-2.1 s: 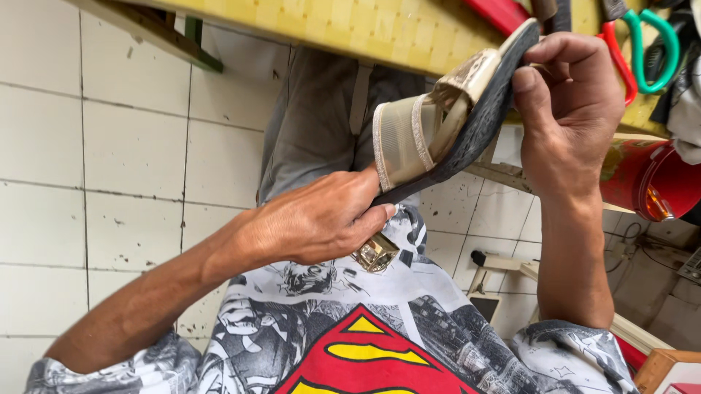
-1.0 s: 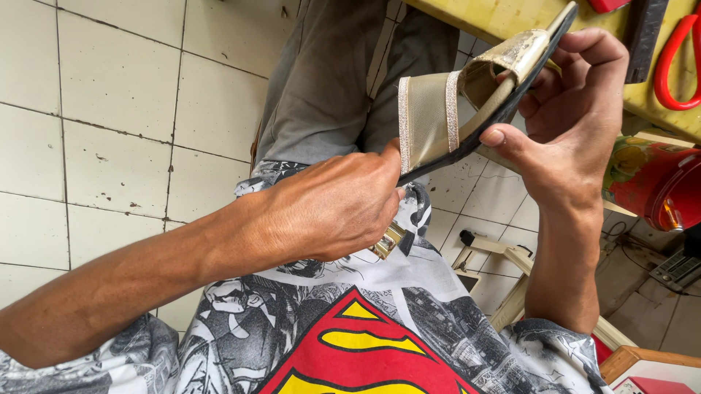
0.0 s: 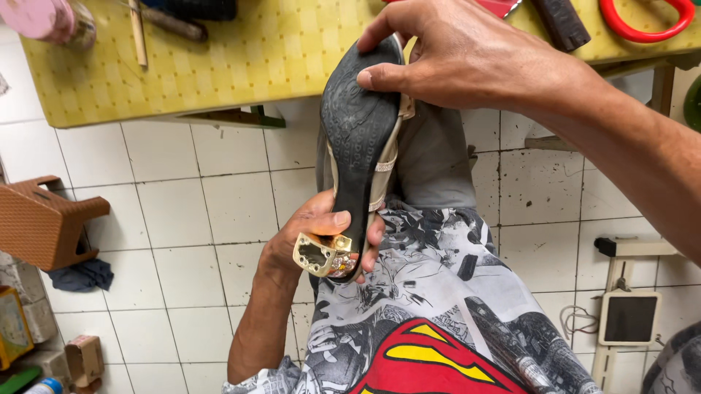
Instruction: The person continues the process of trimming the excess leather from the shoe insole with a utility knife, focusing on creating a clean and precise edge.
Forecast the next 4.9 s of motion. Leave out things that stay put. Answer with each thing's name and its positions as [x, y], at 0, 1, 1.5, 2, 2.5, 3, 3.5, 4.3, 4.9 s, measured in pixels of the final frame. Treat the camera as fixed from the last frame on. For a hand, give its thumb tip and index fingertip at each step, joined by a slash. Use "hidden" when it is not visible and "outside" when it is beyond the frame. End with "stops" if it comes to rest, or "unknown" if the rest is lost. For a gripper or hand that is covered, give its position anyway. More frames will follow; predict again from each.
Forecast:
gold strappy heeled sandal: [359, 153] [371, 132] [379, 132] [391, 135] [390, 141] [397, 168] [393, 165] [405, 179] [354, 99]
beige covered insole: hidden hidden hidden [403, 125] [404, 141] [390, 174] [386, 181] [400, 179] [351, 106]
left hand: [352, 226]/[376, 224] [365, 210]/[390, 209] [380, 209]/[377, 204] [376, 215]/[363, 216] [328, 198]/[335, 181] [373, 214]/[351, 185] [376, 210]/[381, 201] [387, 249]/[377, 233] [363, 196]/[352, 171]
right hand: [365, 83]/[364, 57] [385, 84]/[376, 48] [415, 101]/[405, 41] [438, 115]/[447, 59] [475, 116]/[464, 113] [443, 144]/[445, 123] [418, 124]/[416, 124] [435, 131]/[432, 105] [367, 13]/outside

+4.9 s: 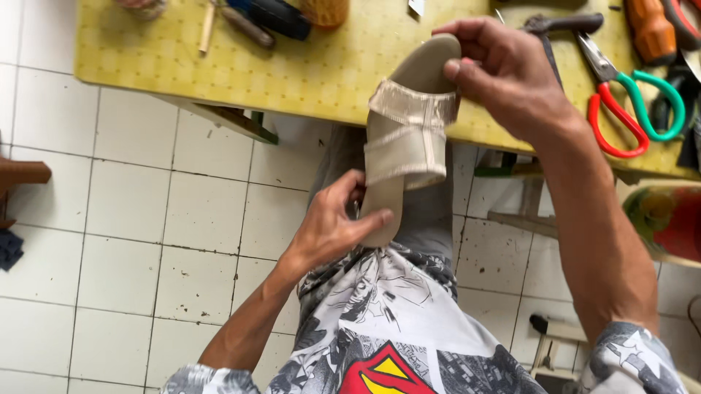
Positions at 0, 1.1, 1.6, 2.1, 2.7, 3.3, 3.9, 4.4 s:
gold strappy heeled sandal: [407, 137] [399, 115] [398, 115] [403, 111] [402, 106] stops
beige covered insole: [403, 142] [390, 129] [389, 130] [396, 126] [396, 114] stops
left hand: [391, 222]/[378, 198] [397, 175]/[387, 161] [396, 175]/[388, 160] [400, 179]/[388, 160] [398, 183]/[386, 173] stops

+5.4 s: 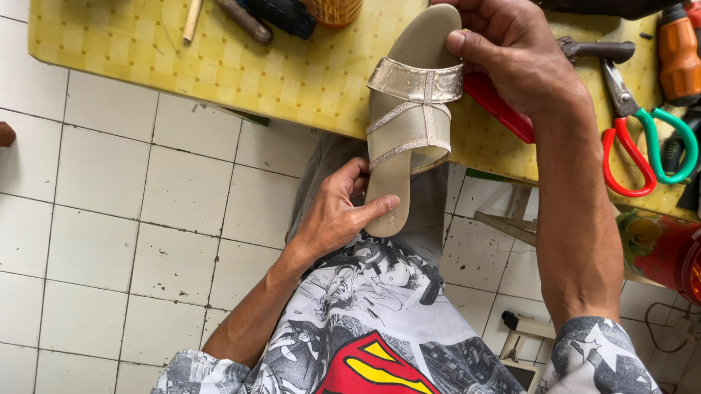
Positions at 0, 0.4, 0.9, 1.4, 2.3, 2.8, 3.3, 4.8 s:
gold strappy heeled sandal: [411, 123] [411, 121] [410, 122] [410, 122] [411, 123] [397, 135] [385, 181] [401, 177]
beige covered insole: [404, 126] [405, 125] [403, 125] [404, 125] [404, 125] [411, 98] [406, 181] [408, 147]
left hand: [397, 207]/[387, 188] [397, 207]/[387, 187] [396, 206]/[388, 187] [397, 207]/[386, 188] [396, 205]/[388, 185] [376, 218]/[360, 192] [338, 215]/[336, 206] [381, 248]/[369, 227]
right hand: [448, 46]/[435, 17] [449, 45]/[437, 17] [447, 45]/[435, 15] [447, 44]/[435, 16] [447, 42]/[435, 8] [471, 113]/[498, 68] [427, 202]/[451, 188] [467, 185]/[482, 170]

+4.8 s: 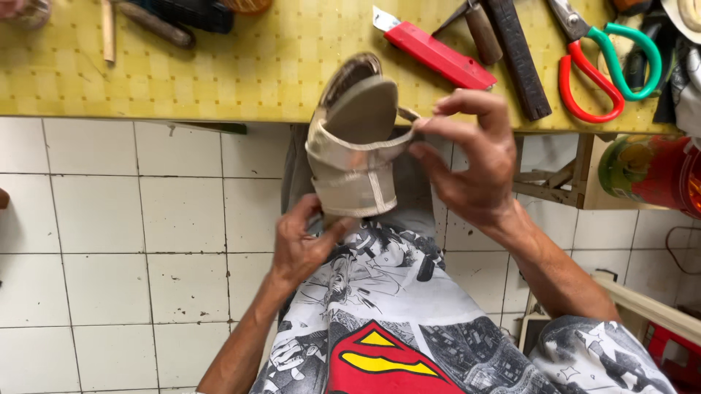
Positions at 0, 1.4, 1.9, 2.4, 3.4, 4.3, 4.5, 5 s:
gold strappy heeled sandal: [354, 153] [327, 100] [333, 100] [328, 103] [331, 96] [327, 99] [327, 106] [331, 91]
beige covered insole: [359, 123] [326, 116] [331, 118] [326, 119] [328, 109] [325, 113] [327, 132] [335, 115]
left hand: [355, 229]/[340, 211] [351, 186]/[340, 174] [356, 186]/[344, 169] [358, 190]/[338, 169] [356, 186]/[339, 166] [354, 183]/[337, 163] [353, 185]/[335, 164] [355, 171]/[343, 154]
right hand: [415, 146]/[423, 127] outside/[312, 383] unknown

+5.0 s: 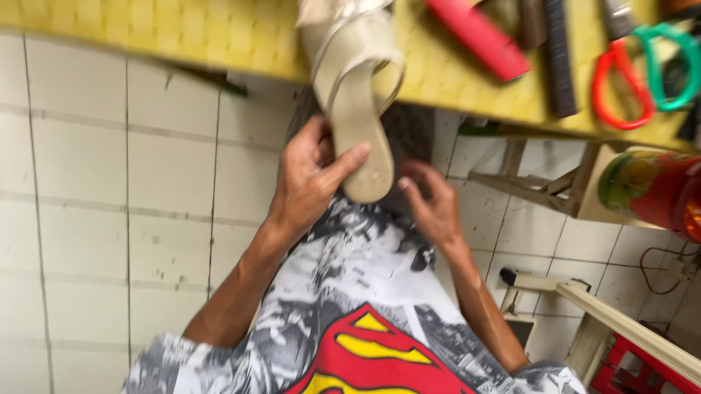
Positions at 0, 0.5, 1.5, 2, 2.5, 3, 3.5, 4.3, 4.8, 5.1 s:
gold strappy heeled sandal: [354, 60] [397, 65] [451, 43] [436, 33] [447, 27] [428, 32] [448, 149] [409, 222] [357, 102] outside
beige covered insole: [355, 88] [393, 66] [453, 53] [451, 53] [480, 37] [457, 39] [472, 96] outside outside outside
left hand: [369, 151]/[357, 132] [410, 181]/[386, 157] [425, 123]/[437, 82] [405, 108]/[431, 78] [403, 111]/[432, 91] [372, 112]/[407, 64] [394, 185]/[432, 168] [363, 246]/[399, 231] [338, 157]/[365, 120] [411, 39]/[420, 13]
right hand: [403, 187]/[407, 167] [383, 236]/[434, 159] [410, 206]/[454, 132] [445, 210]/[470, 141] [447, 207]/[493, 151] [442, 216]/[487, 156] [588, 128]/[596, 87] outside unknown

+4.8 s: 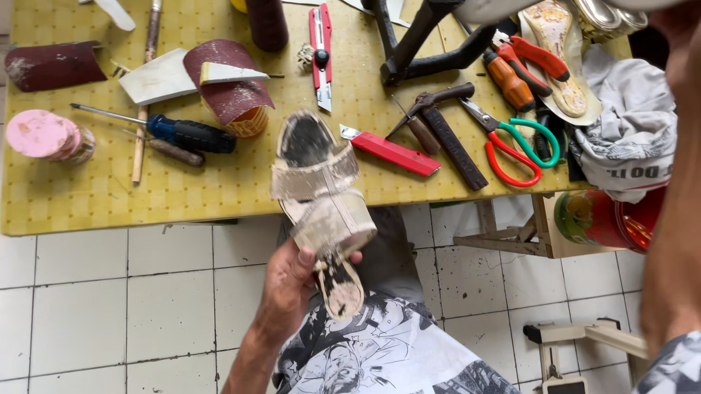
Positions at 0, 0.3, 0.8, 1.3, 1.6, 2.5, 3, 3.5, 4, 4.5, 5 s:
gold strappy heeled sandal: [323, 213] [341, 138] [359, 79] [344, 73] [346, 73] [326, 88] [326, 88] [326, 88] [326, 88] [326, 88] hidden
beige covered insole: [546, 47] [501, 51] [436, 55] [402, 22] [402, 22] [402, 22] [402, 22] [402, 22] [402, 22] [402, 22] hidden
glue-stained insole with excess leather: [559, 60] [559, 60] [559, 60] [559, 60] [559, 60] [559, 60] [559, 60] [570, 46] [584, 59] [589, 146] [295, 304]
left hand: [315, 258]/[332, 224] [344, 172]/[348, 152] [361, 95]/[365, 89] [348, 87]/[317, 68] [364, 133]/[307, 85] [368, 141]/[320, 101] [365, 169]/[327, 140] [342, 247]/[329, 230] [321, 302]/[295, 294] [320, 311]/[317, 302] [327, 336]/[331, 335]

